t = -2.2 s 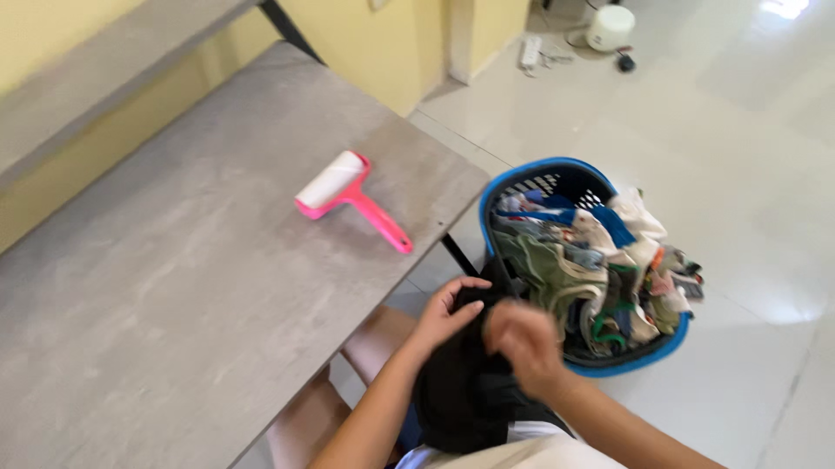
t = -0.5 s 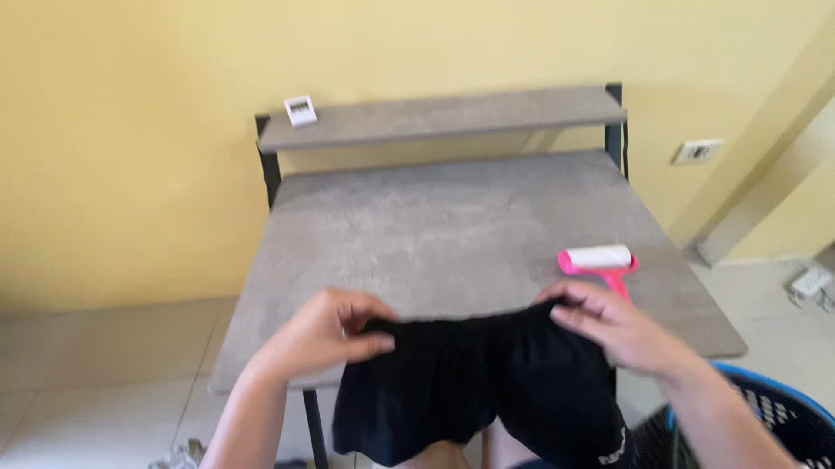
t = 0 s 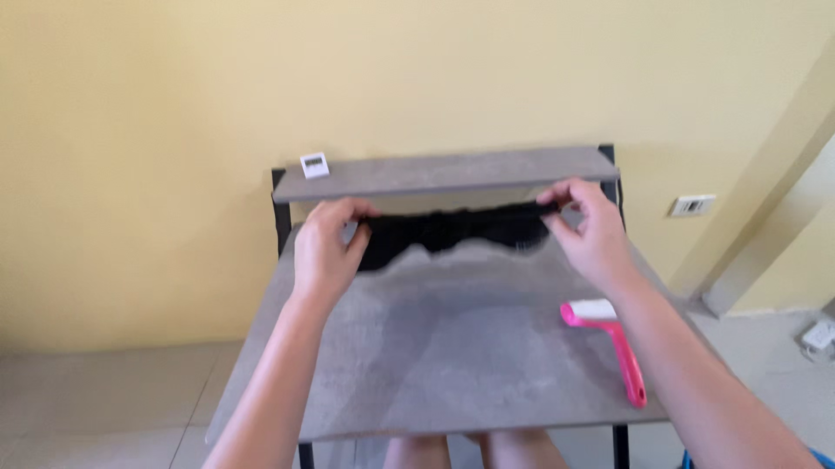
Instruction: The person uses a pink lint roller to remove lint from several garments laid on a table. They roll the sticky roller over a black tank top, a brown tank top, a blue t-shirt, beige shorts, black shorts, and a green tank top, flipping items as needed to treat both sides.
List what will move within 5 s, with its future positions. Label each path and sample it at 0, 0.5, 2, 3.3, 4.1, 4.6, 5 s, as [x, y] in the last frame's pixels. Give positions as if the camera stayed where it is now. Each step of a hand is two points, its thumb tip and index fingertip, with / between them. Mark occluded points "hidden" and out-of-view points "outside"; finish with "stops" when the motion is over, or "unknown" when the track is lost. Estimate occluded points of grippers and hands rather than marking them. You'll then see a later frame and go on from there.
pink lint roller: [609, 327] [609, 327] [477, 272] [531, 297] [459, 323] [425, 300] [394, 259]
black shorts: [450, 231] [455, 314] stops
left hand: [364, 228]/[372, 214] [389, 385]/[395, 377] [495, 363]/[440, 299] [515, 371]/[473, 300] [450, 377]/[384, 310] [433, 369]/[378, 327] [433, 375]/[375, 332]
right hand: [547, 219]/[547, 204] [549, 374]/[539, 362] [487, 283]/[483, 262] [538, 307]/[539, 290] [481, 328]/[468, 302] [434, 309]/[427, 289] [402, 269]/[396, 251]

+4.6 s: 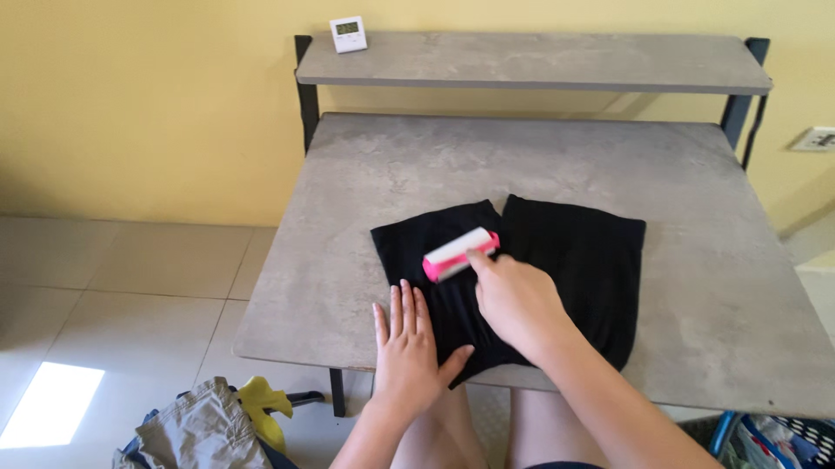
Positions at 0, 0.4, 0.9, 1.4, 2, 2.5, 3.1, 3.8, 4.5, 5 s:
pink lint roller: [467, 258] [434, 203] [459, 315] [389, 240] [527, 257] [578, 343] [653, 172] [585, 199] [641, 322] [738, 386]
black shorts: [509, 280] [509, 280] [509, 280] [509, 280] [509, 280] [507, 291] [548, 358] [529, 312] stops
left hand: [470, 348]/[410, 290] [470, 357]/[406, 295] [452, 358]/[356, 301] [449, 365]/[357, 301] [454, 398]/[440, 338] [445, 354]/[445, 338] [448, 232]/[455, 239] [483, 235]/[487, 212] [515, 243]/[548, 227] [514, 244]/[547, 229]
right hand: [482, 282]/[476, 255] [447, 225]/[441, 200] [474, 330]/[462, 306] [405, 262]/[398, 237] [539, 293]/[564, 291] [601, 395]/[614, 371] [653, 256]/[656, 232] [601, 232]/[625, 225] [672, 354]/[656, 323] [777, 422]/[754, 385]

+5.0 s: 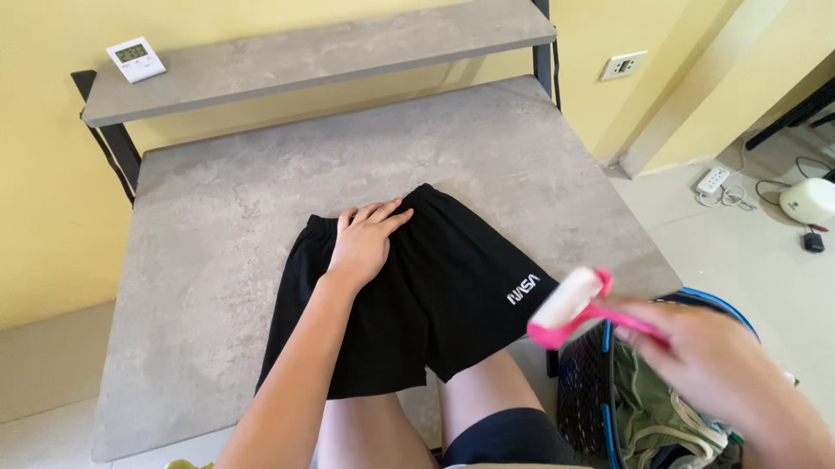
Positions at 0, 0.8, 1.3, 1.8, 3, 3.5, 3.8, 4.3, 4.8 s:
pink lint roller: [583, 310] [508, 261] [586, 281] [479, 248] [494, 284] [333, 345] [363, 346] [522, 319] [547, 218]
black shorts: [411, 297] [411, 297] [408, 308] [368, 268] [352, 283] [352, 283] [352, 283] [352, 283] [363, 290]
left hand: [380, 237]/[408, 212] [396, 233]/[410, 201] [412, 288]/[422, 243] [372, 247]/[315, 235] [286, 309]/[296, 275] [280, 339]/[291, 305] [275, 342]/[289, 307] [271, 341]/[279, 304] [318, 366]/[291, 344]
right hand: [614, 332]/[595, 304] [536, 279]/[519, 259] [620, 309]/[614, 281] [515, 277]/[512, 233] [517, 286]/[531, 286] [357, 353]/[364, 337] [382, 357]/[393, 341] [560, 321]/[554, 312] [546, 249]/[567, 243]

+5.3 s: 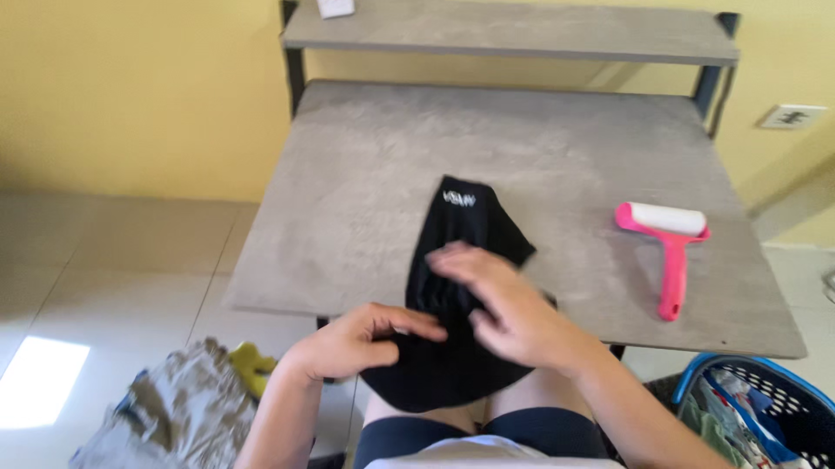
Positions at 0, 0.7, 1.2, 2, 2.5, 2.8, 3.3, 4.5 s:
black shorts: [457, 300] outside [53, 444] [197, 398] stops
green tank top with white trim: [726, 457] [726, 457] [726, 457] [726, 457] [726, 457] [726, 457] outside outside
left hand: [386, 358]/[438, 331] outside outside outside/[176, 468] [528, 390]/[525, 384] [670, 413]/[665, 407] [675, 409]/[673, 403] [661, 438]/[686, 435]
right hand: [482, 316]/[450, 270] [278, 443]/[288, 419] [106, 394]/[78, 392] [344, 399]/[330, 383] [663, 421]/[672, 416] outside outside outside

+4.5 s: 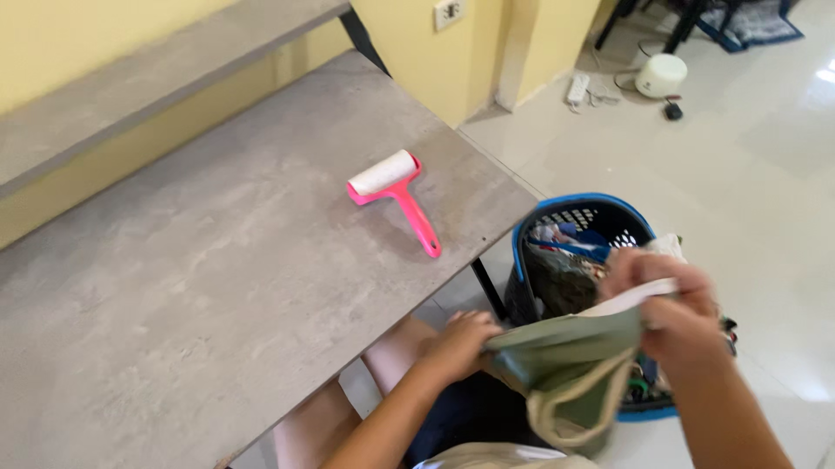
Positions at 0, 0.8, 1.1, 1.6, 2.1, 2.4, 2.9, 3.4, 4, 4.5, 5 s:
pink lint roller: [395, 189] [395, 189] [395, 189] [395, 189] [395, 189] [395, 189] [395, 189] [394, 199] [218, 396] [358, 289] [284, 264]
green tank top with white trim: [574, 365] [379, 466] [341, 468] [349, 423] [122, 311] outside [221, 340] [221, 316] stops
left hand: [489, 357]/[501, 340] [342, 448]/[318, 426] outside/[312, 447] outside outside outside outside outside/[131, 460] [160, 461]/[139, 420] [156, 461]/[136, 418] [141, 408]/[114, 375]
right hand: [644, 311]/[661, 312] outside/[347, 421] [335, 436]/[335, 437] [415, 280]/[403, 275] [149, 12]/[147, 6] [145, 36]/[102, 5] [381, 321]/[366, 324] [388, 230]/[403, 203] [189, 388]/[238, 367] [343, 283]/[382, 282] [266, 254]/[300, 253]

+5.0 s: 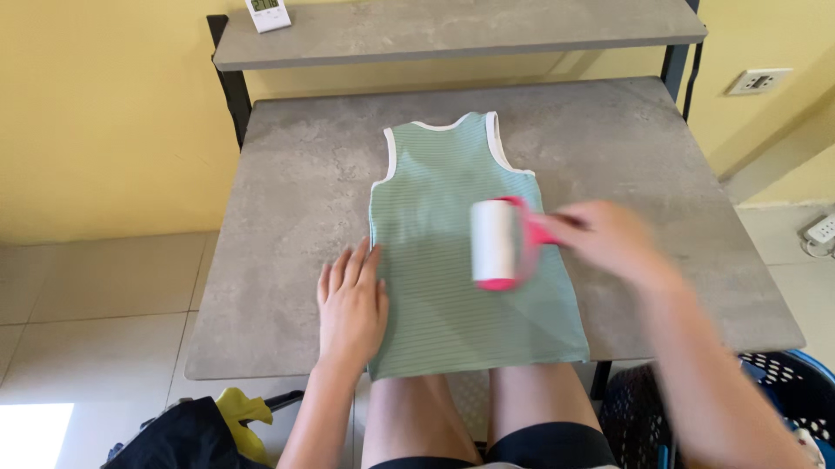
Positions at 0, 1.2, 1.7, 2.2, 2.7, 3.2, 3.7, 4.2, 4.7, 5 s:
pink lint roller: [515, 238] [521, 217] [536, 295] [445, 267] [558, 248] [549, 246] [491, 198] [479, 148] [428, 224] [393, 190]
green tank top with white trim: [463, 254] [463, 254] [476, 279] stops
left hand: [377, 287]/[373, 250] [400, 266]/[382, 225] [427, 345]/[402, 295] [386, 297]/[390, 250] [387, 292]/[384, 251] [434, 286]/[407, 244] [459, 296]/[408, 240] [458, 303]/[405, 241] [461, 305]/[372, 248] [461, 303]/[370, 247]
right hand: [539, 228]/[550, 240] [536, 252]/[545, 240] [560, 318]/[578, 310] [454, 250]/[484, 265] [568, 240]/[596, 253] [570, 286]/[578, 247] [500, 228]/[498, 201] [484, 179]/[485, 152] [450, 245]/[441, 223] [413, 211]/[405, 190]

